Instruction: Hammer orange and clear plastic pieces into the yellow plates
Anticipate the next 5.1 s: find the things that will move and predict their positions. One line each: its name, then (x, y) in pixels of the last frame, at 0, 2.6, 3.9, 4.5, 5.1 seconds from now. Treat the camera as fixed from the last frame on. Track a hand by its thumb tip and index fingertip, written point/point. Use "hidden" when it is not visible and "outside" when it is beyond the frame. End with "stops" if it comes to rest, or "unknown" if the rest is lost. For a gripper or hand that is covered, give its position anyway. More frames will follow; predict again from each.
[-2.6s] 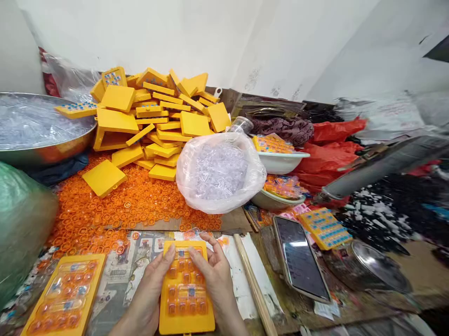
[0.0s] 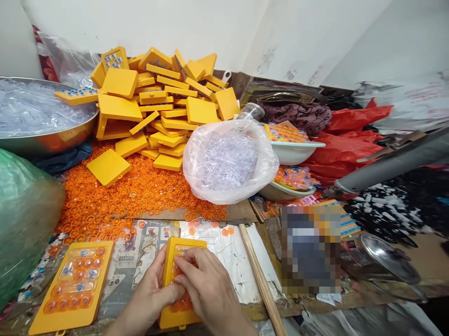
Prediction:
yellow plate with orange rings and clear covers: (182, 283) (185, 268) (190, 282) (194, 283) (187, 265)
left hand: (185, 281)/(179, 238) (180, 263)/(170, 236) (180, 253)/(180, 234) (186, 277)/(187, 244) (168, 258)/(157, 230)
right hand: (183, 271)/(175, 266) (184, 278)/(180, 278) (223, 240)/(221, 235) (202, 260)/(194, 250) (249, 185)/(240, 173)

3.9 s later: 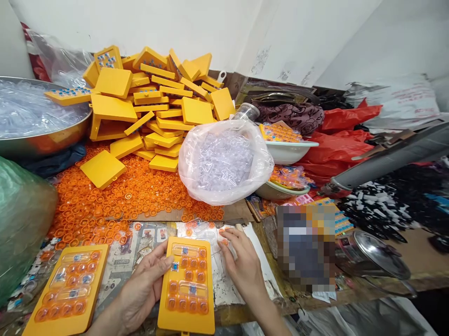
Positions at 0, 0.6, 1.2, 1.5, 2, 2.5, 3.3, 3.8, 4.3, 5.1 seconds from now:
yellow plate with orange rings and clear covers: (187, 285) (195, 292) (191, 281) (194, 287) (202, 303) (194, 316) (204, 305) (164, 292) (52, 294) (54, 291)
clear plastic cover piece: hidden hidden hidden hidden (237, 224) (209, 292) (208, 312) (171, 309) hidden hidden
left hand: (176, 255)/(177, 235) (183, 279)/(184, 246) (164, 261)/(154, 232) unknown
right hand: (220, 240)/(218, 235) (198, 262)/(191, 251) (245, 185)/(236, 174) (223, 170)/(223, 164) (244, 210)/(231, 204) (208, 297)/(204, 283) (204, 294)/(221, 275) (189, 272)/(190, 242) (65, 300)/(111, 248) (218, 264)/(227, 246)

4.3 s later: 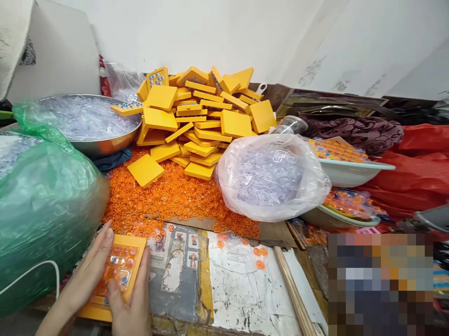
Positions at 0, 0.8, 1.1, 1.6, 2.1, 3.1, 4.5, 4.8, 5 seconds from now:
yellow plate with orange rings and clear covers: (116, 275) (133, 272) stops
yellow plate with blue squares: (145, 170) (145, 171) (147, 167) (196, 262) (206, 278) (213, 290) stops
small hammer with wooden handle: (294, 292) (294, 292) (294, 292) (294, 292) (294, 292) (301, 301) hidden (258, 293) (266, 294)
orange plastic ring: hidden hidden hidden hidden hidden hidden (206, 238) (218, 260) (217, 257)
left hand: (109, 230)/(111, 220) (171, 173)/(160, 165) (158, 165)/(149, 157) (187, 254)/(185, 244) (185, 282)/(180, 253) (202, 221)/(209, 222) (204, 235)/(212, 230) (216, 260)/(224, 242) (214, 260)/(220, 240)
right hand: (109, 286)/(146, 247) (254, 291)/(264, 273) unknown

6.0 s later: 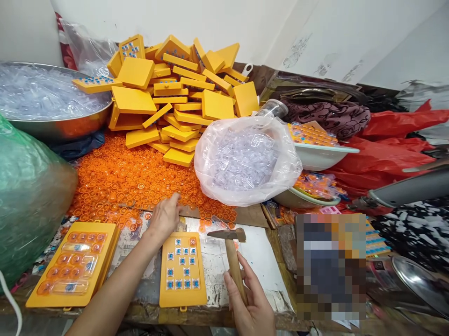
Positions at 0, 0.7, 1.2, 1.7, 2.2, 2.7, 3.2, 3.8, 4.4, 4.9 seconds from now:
small hammer with wooden handle: (235, 269) (215, 281) (217, 278) (219, 279) (221, 280) (221, 277) (221, 275) (218, 264) (227, 285) (245, 276)
orange plastic ring: hidden hidden hidden hidden (159, 245) (182, 251) (187, 252) stops
orange plastic ring: hidden hidden hidden hidden hidden hidden hidden (195, 260) (184, 253) (180, 254)
left hand: (179, 205)/(182, 202) (186, 253)/(191, 232) (185, 251)/(184, 222) (162, 207)/(168, 207) (155, 248)/(162, 248) (178, 251)/(183, 234) (175, 253)/(175, 231) (193, 270)/(196, 254) (190, 253)/(197, 226) (188, 251)/(191, 222)
right hand: (227, 274)/(232, 253) (218, 292)/(213, 261) (227, 296)/(215, 266) unknown

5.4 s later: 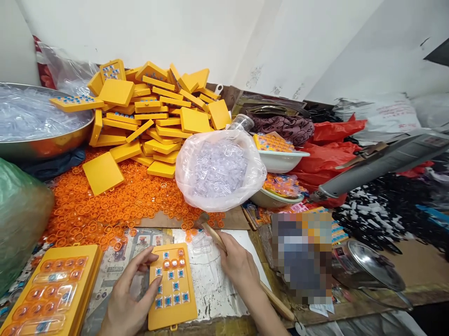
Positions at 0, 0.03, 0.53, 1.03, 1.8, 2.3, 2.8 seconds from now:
small hammer with wooden handle: (242, 268) (243, 267) (174, 275) (201, 263) (190, 277) hidden hidden
left hand: (155, 275)/(149, 247) (154, 276)/(148, 249) (147, 281)/(141, 253) (158, 267)/(162, 252) (172, 304)/(180, 278) (166, 275)/(167, 253) (166, 276)/(164, 251)
right hand: (222, 243)/(213, 235) (222, 244)/(214, 235) (164, 273)/(153, 262) (188, 269)/(188, 259) (175, 289)/(180, 277) unknown

